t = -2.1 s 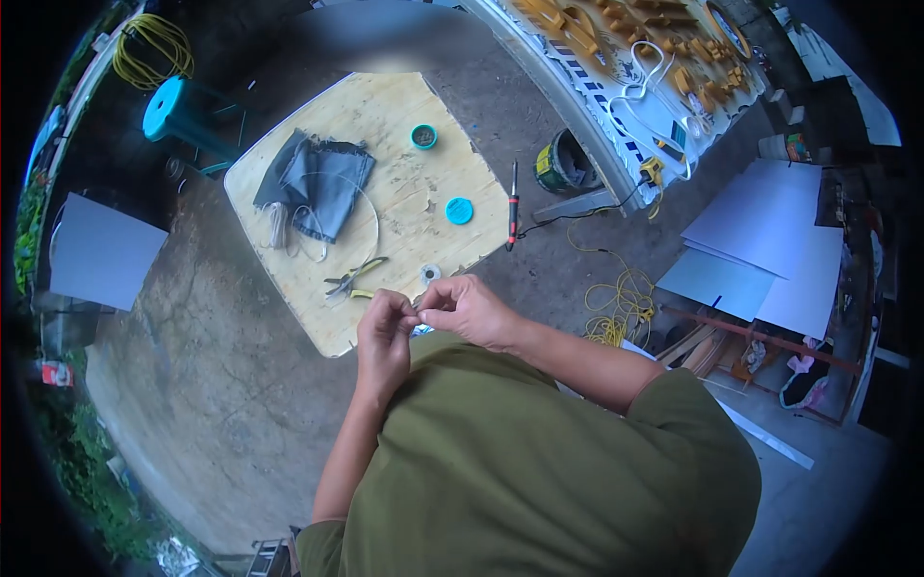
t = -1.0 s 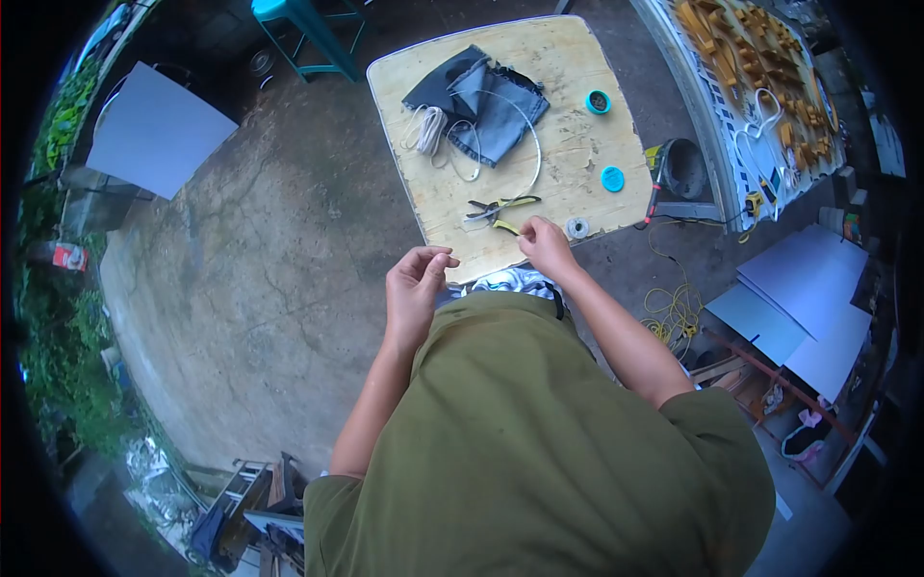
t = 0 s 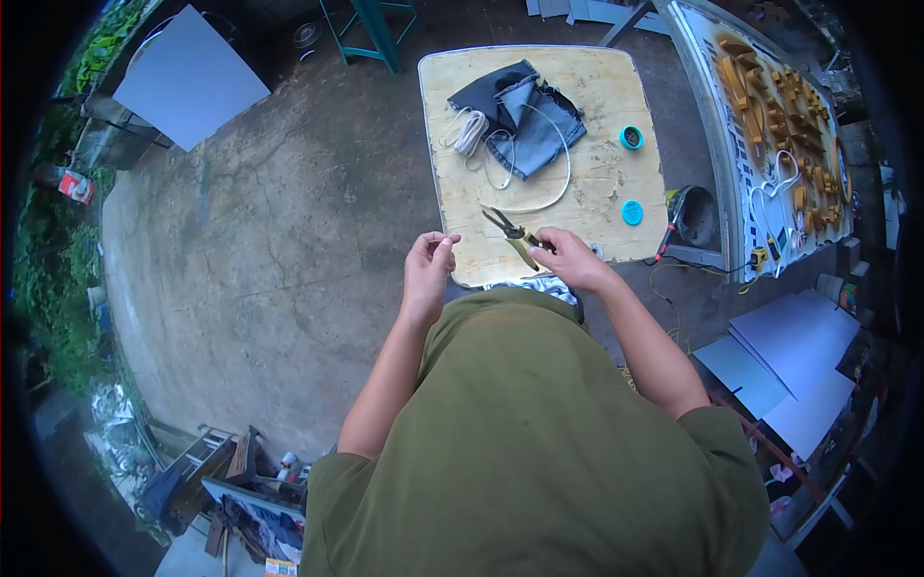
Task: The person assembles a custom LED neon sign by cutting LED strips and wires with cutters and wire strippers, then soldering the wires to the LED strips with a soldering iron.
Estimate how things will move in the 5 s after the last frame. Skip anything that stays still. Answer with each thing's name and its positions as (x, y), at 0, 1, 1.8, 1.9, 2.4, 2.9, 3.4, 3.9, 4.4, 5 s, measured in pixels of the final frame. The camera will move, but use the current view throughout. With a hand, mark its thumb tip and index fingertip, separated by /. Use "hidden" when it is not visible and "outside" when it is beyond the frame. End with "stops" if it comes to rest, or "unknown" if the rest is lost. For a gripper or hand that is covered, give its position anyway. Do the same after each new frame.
yellow-handled wire stripper: (517, 235) (501, 271) (507, 263) (508, 263) (514, 270) (512, 275) (512, 276) (512, 274) (511, 272) (500, 279)
short white wire: (448, 241) (473, 247) (479, 235) (480, 234) (488, 241) (485, 248) (484, 250) (483, 246) (483, 243) (466, 259)
left hand: (448, 238)/(450, 237) (462, 245)/(462, 247) (472, 239)/(470, 236) (474, 237)/(473, 235) (481, 244)/(479, 244) (479, 250)/(476, 250) (477, 250)/(474, 251) (479, 248)/(476, 249) (476, 245)/(474, 248) (499, 270)/(453, 280)
right hand: (530, 252)/(538, 252) (505, 295)/(507, 275) (509, 289)/(510, 260) (510, 289)/(510, 259) (517, 295)/(517, 266) (513, 300)/(516, 274) (513, 301)/(518, 273) (512, 297)/(517, 274) (510, 294)/(512, 275) (502, 302)/(502, 279)

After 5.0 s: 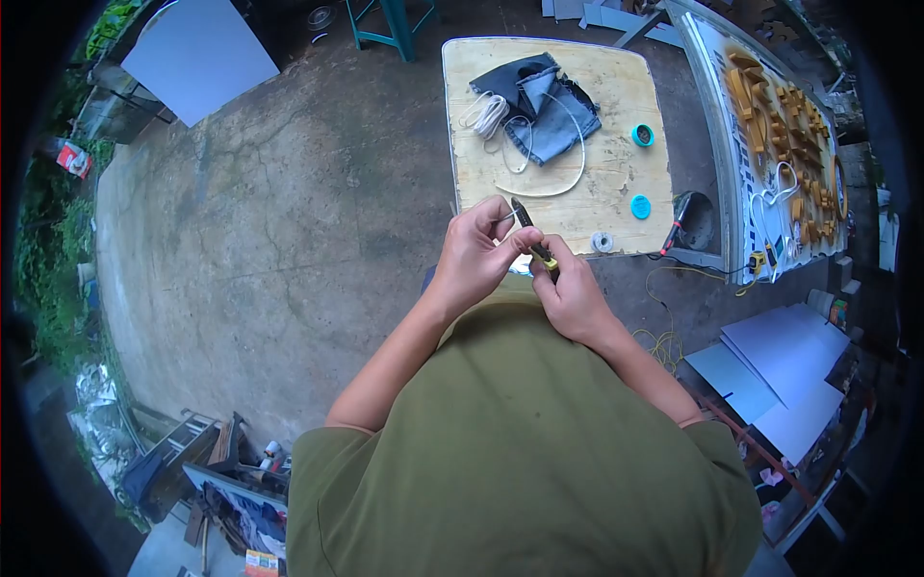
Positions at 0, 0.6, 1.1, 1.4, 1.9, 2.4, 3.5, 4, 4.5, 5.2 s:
yellow-handled wire stripper: (534, 242) (570, 215) (552, 193) (555, 193) (544, 195) (497, 221) (501, 233) (501, 237) (503, 234) (505, 228)
short white wire: (505, 218) (470, 207) (504, 224) (506, 221) (462, 211) (449, 194) (464, 204) (466, 203) (464, 199) (462, 192)
left hand: (538, 230)/(490, 238) (521, 222)/(483, 228) (510, 237)/(502, 213) (511, 231)/(506, 215) (460, 191)/(469, 192) (438, 184)/(448, 188) (457, 208)/(457, 217) (459, 207)/(459, 214) (458, 203)/(458, 210) (459, 195)/(459, 203)
right hand: (535, 267)/(534, 244) (551, 241)/(549, 224) (509, 233)/(530, 194) (516, 223)/(530, 191) (535, 243)/(508, 214) (505, 268)/(465, 251) (494, 258)/(491, 245) (495, 260)/(497, 240) (495, 255)/(497, 239) (496, 248)/(500, 234)

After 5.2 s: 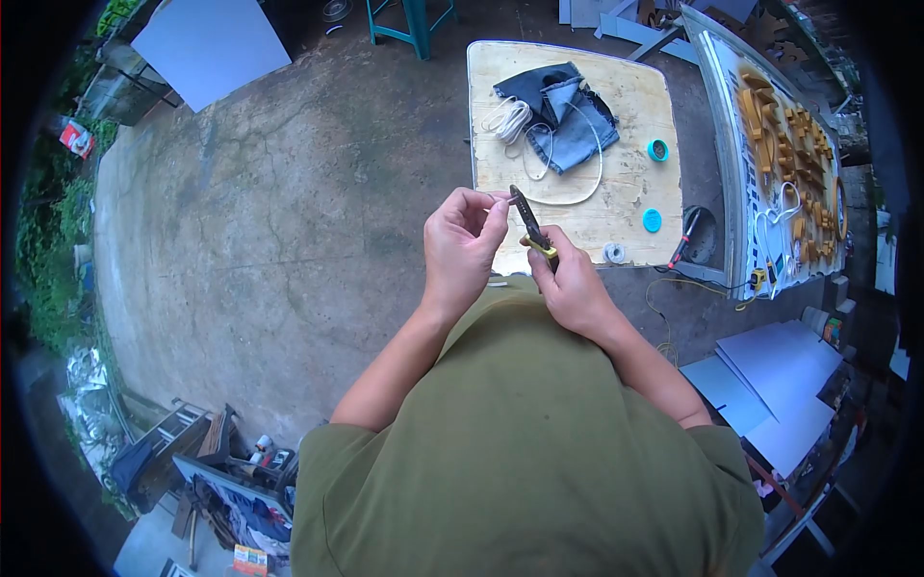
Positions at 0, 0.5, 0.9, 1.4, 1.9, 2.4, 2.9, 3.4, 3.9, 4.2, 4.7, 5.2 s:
yellow-handled wire stripper: (537, 237) (532, 244) (581, 210) (561, 231) stops
short white wire: (505, 199) (502, 216) (495, 193) (546, 203) (579, 215) (596, 243) (590, 262) (638, 270) (706, 281) (636, 247) (591, 204) hidden
left hand: (503, 202)/(501, 209) (529, 221)/(484, 239) (530, 207)/(502, 215) (545, 202)/(554, 218) (575, 215)/(580, 233) (587, 238)/(590, 261) (579, 261)/(584, 254) (625, 265)/(618, 264) (699, 286)/(695, 282) (644, 247)/(637, 244) (604, 208)/(588, 197) (682, 281)/(675, 278)
right hand: (531, 256)/(533, 242) (529, 259)/(530, 242) (571, 219)/(576, 211) (560, 246)/(580, 221) (606, 224)/(616, 211) (609, 250)/(619, 242) (596, 273)/(600, 273) (656, 281)/(662, 272) (717, 287)/(720, 278) (696, 270)/(695, 271) (674, 254)/(679, 257) (677, 282)/(684, 279)

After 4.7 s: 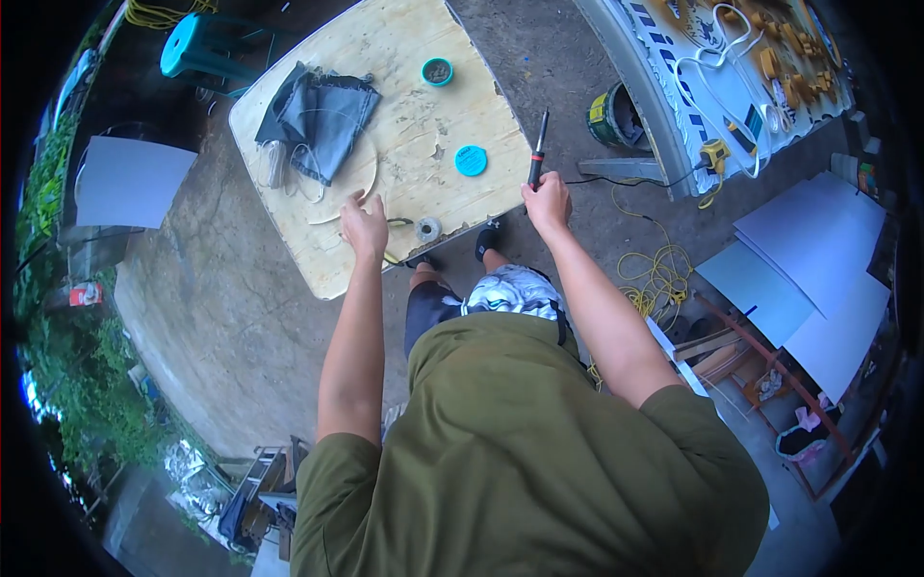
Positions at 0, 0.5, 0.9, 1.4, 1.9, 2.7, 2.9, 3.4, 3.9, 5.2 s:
red and black soldering iron: (537, 157) (466, 210) (453, 241) (517, 219) (591, 223) (566, 286) (544, 306) (512, 317) (508, 323) (510, 312)
yellow and black utility knife: (741, 138) (741, 138) (741, 138) (741, 138) (734, 133) (698, 265) (693, 270) (640, 333) (646, 325) (650, 320)
left hand: (376, 196)/(359, 193) (468, 257)/(478, 246) (445, 278)/(465, 272) (520, 257)/(514, 249) (587, 256)/(586, 251) (554, 321)/(562, 326) (529, 341)/(538, 344) (500, 354)/(498, 343) (496, 356)/(483, 345) (501, 343)/(479, 337)
right hand: (525, 187)/(540, 185) (468, 258)/(483, 247) (513, 294)/(527, 273) (751, 171)/(752, 163) (736, 143)/(739, 127) (692, 286)/(697, 241) (687, 290)/(694, 247) (640, 351)/(643, 310) (646, 341)/(653, 300) (649, 338)/(652, 296)

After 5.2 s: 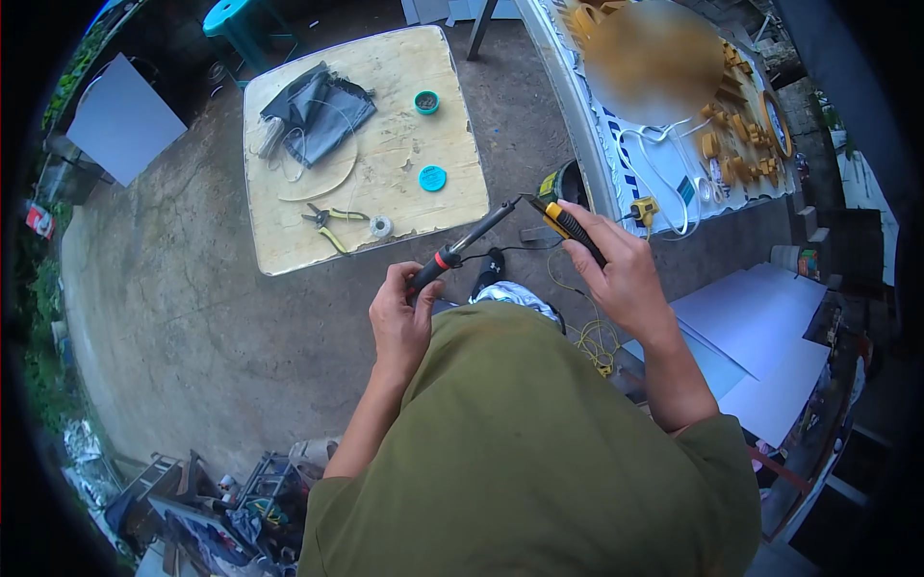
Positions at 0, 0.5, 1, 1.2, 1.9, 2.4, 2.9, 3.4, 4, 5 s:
yellow and black utility knife: (569, 225) (578, 229) (574, 232) (573, 231) (566, 235) (565, 238) (566, 236) (562, 240) (561, 243) (559, 249)
right hand: (570, 246)/(569, 204) (580, 254)/(577, 209) (577, 256)/(573, 212) (576, 256)/(571, 213) (569, 259)/(562, 215) (569, 260)/(562, 217) (569, 261)/(563, 220) (568, 262)/(562, 221) (567, 264)/(560, 224) (563, 270)/(557, 228)

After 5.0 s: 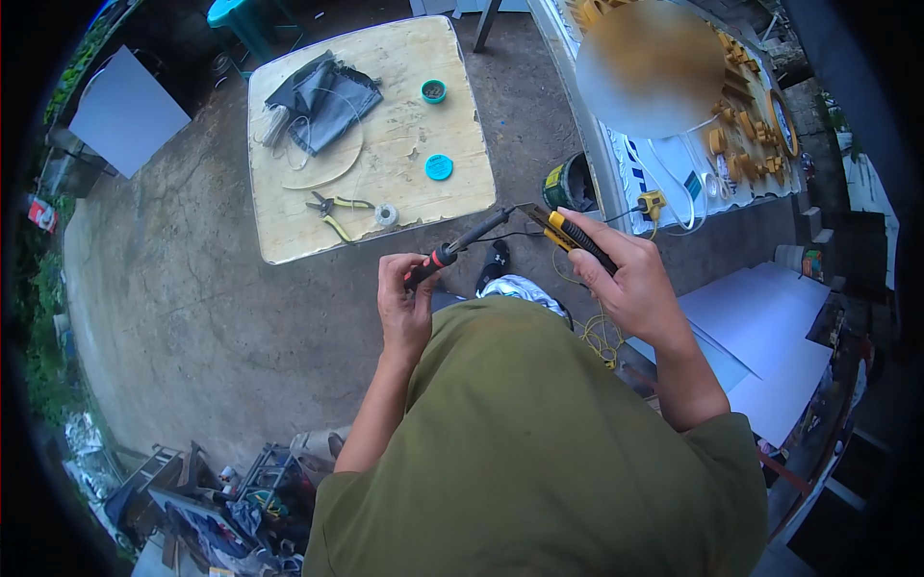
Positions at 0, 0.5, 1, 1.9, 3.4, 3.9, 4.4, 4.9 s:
red and black soldering iron: (446, 252) (444, 254) (449, 247) (437, 238) (437, 236) (439, 238) (453, 171) (550, 131)
yellow and black utility knife: (572, 234) (568, 227) (556, 215) (552, 205) (551, 198) (564, 191) (590, 220) (622, 211)
left hand: (434, 274)/(422, 261) (433, 276)/(422, 262) (441, 275)/(432, 261) (429, 269)/(421, 251) (426, 264)/(414, 244) (427, 265)/(415, 244) (487, 210)/(469, 198) (588, 180)/(557, 161)
right hand: (575, 256)/(568, 214) (572, 250)/(567, 209) (561, 240)/(557, 186) (557, 227)/(554, 176) (556, 222)/(551, 169) (567, 212)/(568, 165) (595, 214)/(575, 209) (627, 220)/(612, 207)

